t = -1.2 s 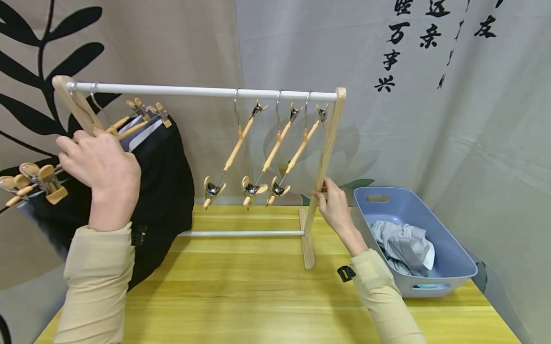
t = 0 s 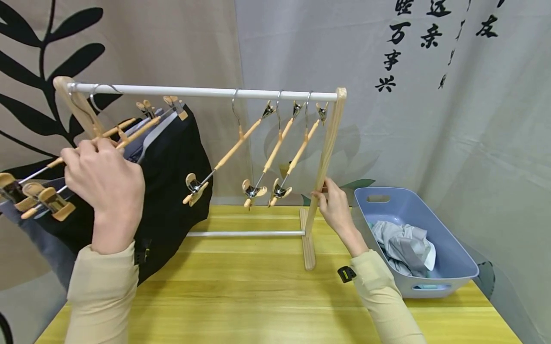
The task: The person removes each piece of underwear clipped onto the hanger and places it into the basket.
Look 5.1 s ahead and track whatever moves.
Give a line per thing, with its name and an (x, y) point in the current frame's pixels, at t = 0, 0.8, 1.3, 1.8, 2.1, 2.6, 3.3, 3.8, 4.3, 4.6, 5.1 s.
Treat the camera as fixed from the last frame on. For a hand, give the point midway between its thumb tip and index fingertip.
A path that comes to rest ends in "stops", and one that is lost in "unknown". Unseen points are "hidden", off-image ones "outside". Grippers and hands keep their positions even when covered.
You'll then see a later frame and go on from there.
black underwear: (162, 201) (181, 222) (198, 228) (209, 232) (215, 235) (222, 238) (232, 245) (237, 245) (242, 250) (245, 252) (251, 259)
wooden clip hanger: (114, 148) (155, 167) (176, 177) (189, 184) (197, 187) (208, 192) (220, 198) (228, 202) (233, 205) (236, 207) (244, 212)
left hand: (102, 148) (137, 168) (159, 183) (173, 193) (181, 198) (194, 196) (203, 202) (213, 205) (218, 208) (221, 210) (228, 214)

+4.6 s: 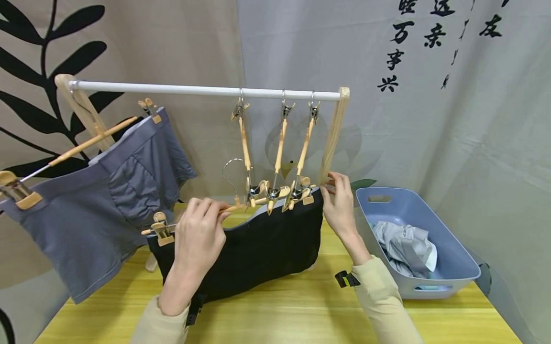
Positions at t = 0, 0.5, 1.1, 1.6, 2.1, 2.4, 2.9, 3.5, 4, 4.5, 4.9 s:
black underwear: (247, 251) (253, 259) (255, 262) (254, 263) (253, 263) (253, 263) (231, 292) stops
wooden clip hanger: (238, 206) (246, 212) (248, 215) (250, 216) (248, 217) (248, 217) (250, 218) (251, 217) (254, 219) (259, 221) (263, 221)
left hand: (223, 209) (230, 213) (233, 215) (234, 217) (233, 218) (233, 218) (235, 218) (235, 218) (240, 220) (244, 222) (247, 223)
right hand: (318, 180) (314, 184) (314, 198) (315, 200) (318, 202) (318, 201) (318, 197) (312, 192) (297, 201) (280, 212) (267, 221)

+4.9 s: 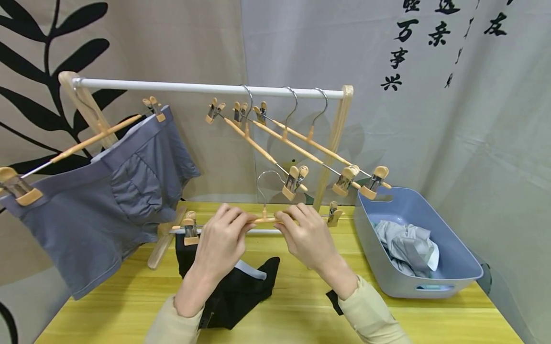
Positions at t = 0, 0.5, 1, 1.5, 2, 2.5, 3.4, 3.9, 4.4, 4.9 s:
wooden clip hanger: (265, 220) (267, 223) (274, 220) stops
left hand: (250, 221) (254, 223) (224, 209) (210, 205) (212, 207) (211, 207) (211, 208) (211, 207) (220, 201) (256, 222)
right hand: (269, 220) (272, 222) (279, 219) stops

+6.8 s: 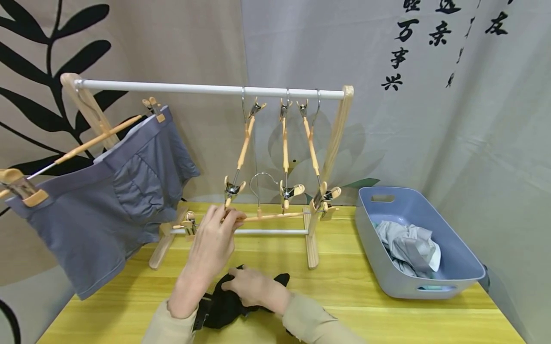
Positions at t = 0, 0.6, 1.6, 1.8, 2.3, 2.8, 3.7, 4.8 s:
black underwear: (232, 302) (277, 265) (409, 217) (409, 224) (409, 244) stops
wooden clip hanger: (259, 217) (255, 216) (253, 216) (253, 216) (253, 216) (252, 217) stops
left hand: (238, 219) (233, 219) (231, 219) (231, 219) (232, 220) (230, 221) stops
right hand: (225, 294) (282, 252) (424, 209) (425, 214) (408, 217) (381, 206) (341, 188) (316, 181)

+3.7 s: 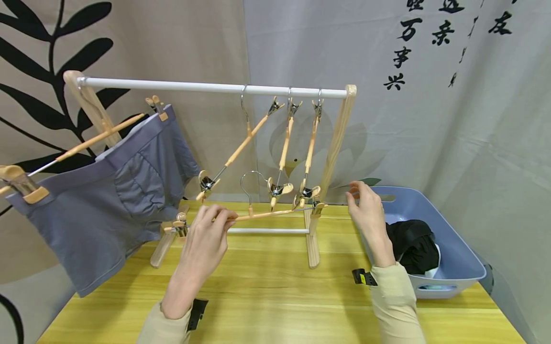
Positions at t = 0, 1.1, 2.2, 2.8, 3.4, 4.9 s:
wooden clip hanger: (251, 216) (249, 217) (241, 211) (232, 205) (222, 200) (195, 163)
left hand: (229, 220) (227, 220) (220, 215) (210, 209) (200, 207) (168, 170)
right hand: (343, 188) (317, 181) stops

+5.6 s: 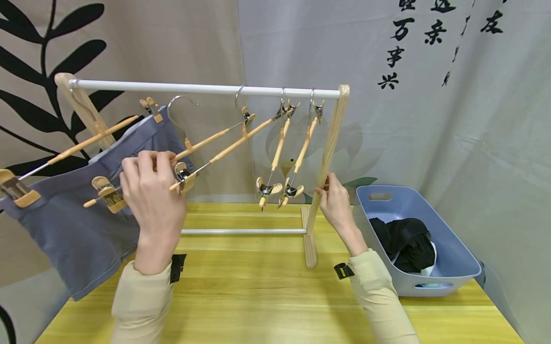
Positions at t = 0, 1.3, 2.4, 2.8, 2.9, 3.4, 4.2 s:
wooden clip hanger: (189, 150) (182, 130) (202, 135) stops
left hand: (166, 154) (154, 133) (177, 136) (182, 140) (183, 140) (194, 144) (209, 173)

